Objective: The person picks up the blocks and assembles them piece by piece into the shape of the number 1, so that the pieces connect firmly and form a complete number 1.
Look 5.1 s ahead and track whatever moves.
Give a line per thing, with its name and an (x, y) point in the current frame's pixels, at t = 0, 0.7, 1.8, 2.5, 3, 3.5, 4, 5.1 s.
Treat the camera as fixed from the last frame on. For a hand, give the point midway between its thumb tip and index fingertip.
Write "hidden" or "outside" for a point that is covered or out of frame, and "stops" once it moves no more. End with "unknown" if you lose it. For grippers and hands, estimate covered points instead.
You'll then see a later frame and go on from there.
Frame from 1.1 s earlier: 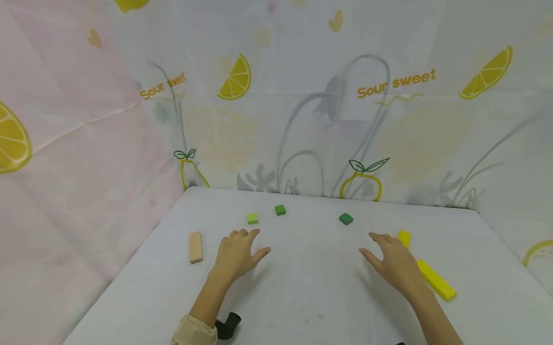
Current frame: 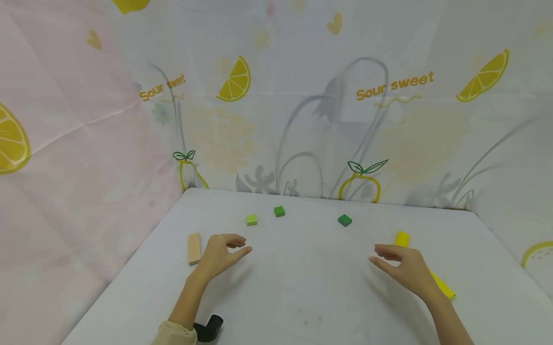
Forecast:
left hand: (244, 247) (233, 244) (210, 246) (205, 248) (203, 249) (196, 250) (190, 255) (190, 264)
right hand: (369, 255) (380, 256) (402, 259) (417, 259) (416, 255) (414, 250) (412, 246) (407, 241)

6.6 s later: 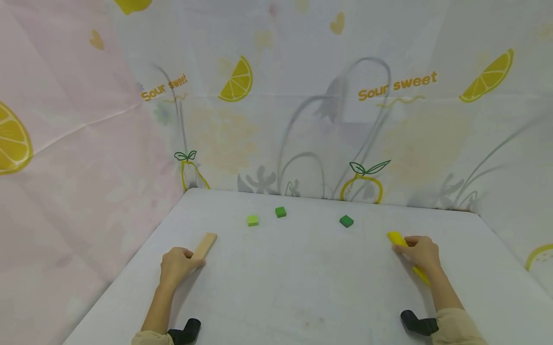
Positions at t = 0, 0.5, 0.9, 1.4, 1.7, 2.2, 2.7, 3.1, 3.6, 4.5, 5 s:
long natural wood block: (204, 248) (208, 249) (210, 249) (212, 247) (214, 248) (218, 251) (228, 248) (234, 244) (240, 243) (252, 239) (258, 240)
left hand: (191, 261) (192, 261) (193, 261) (195, 257) (196, 258) (200, 259) (209, 256) (215, 253) (223, 251) (234, 247) (240, 247)

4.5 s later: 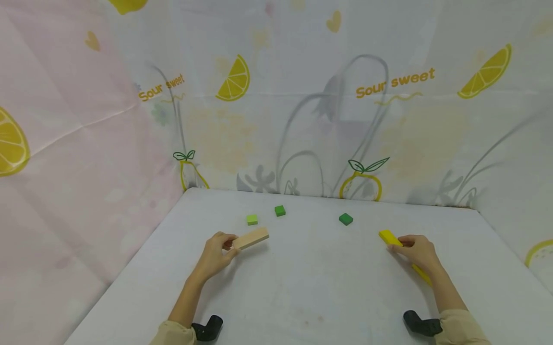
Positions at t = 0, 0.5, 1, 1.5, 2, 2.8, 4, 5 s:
long natural wood block: (251, 239) (257, 240) (264, 241) (270, 243) (276, 244) (282, 247) (295, 253) (304, 258)
left hand: (233, 247) (239, 247) (246, 247) (252, 249) (258, 250) (265, 252) (277, 258) (285, 261)

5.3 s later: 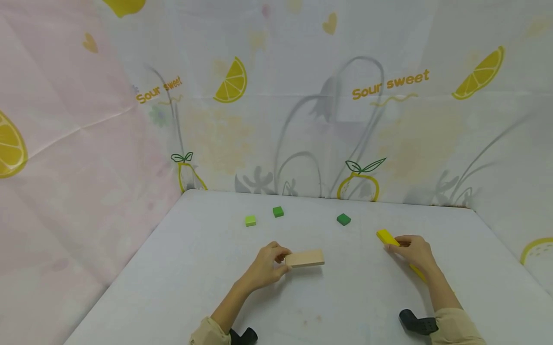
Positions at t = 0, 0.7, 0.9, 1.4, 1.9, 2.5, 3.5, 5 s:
long natural wood block: (304, 259) (310, 264) (311, 265) (312, 268) (313, 271) (312, 274) (314, 278) (313, 278)
left hand: (285, 263) (290, 267) (291, 268) (293, 271) (294, 272) (295, 275) (296, 278) (296, 281)

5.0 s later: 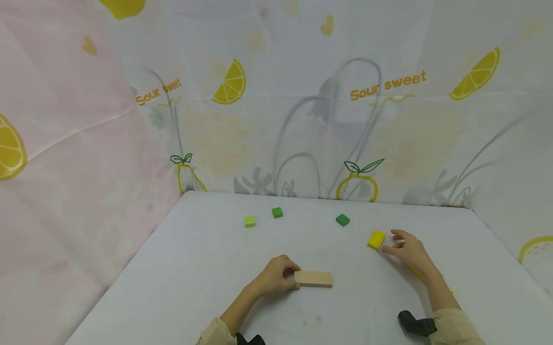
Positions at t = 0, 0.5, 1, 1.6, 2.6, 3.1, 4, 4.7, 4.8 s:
short yellow block: (377, 240) (376, 240) (374, 240) (365, 237) (347, 238) (337, 239) (326, 243) (321, 248) (320, 249)
right hand: (381, 243) (375, 242) (373, 242) (364, 238) (346, 240) (337, 241) (325, 245) (320, 249) (319, 250)

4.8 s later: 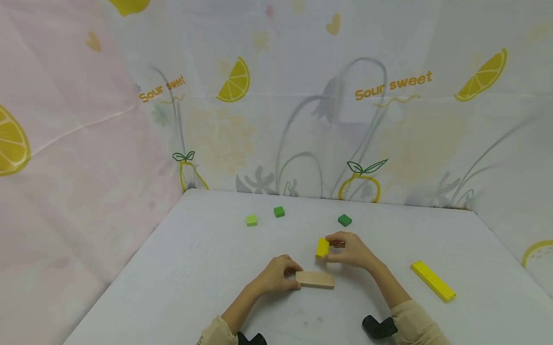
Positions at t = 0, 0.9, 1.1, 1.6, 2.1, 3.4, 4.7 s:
short yellow block: (322, 249) (318, 254) (317, 255) (317, 257) (317, 259) stops
right hand: (321, 250) (317, 255) (315, 257) (315, 258) stops

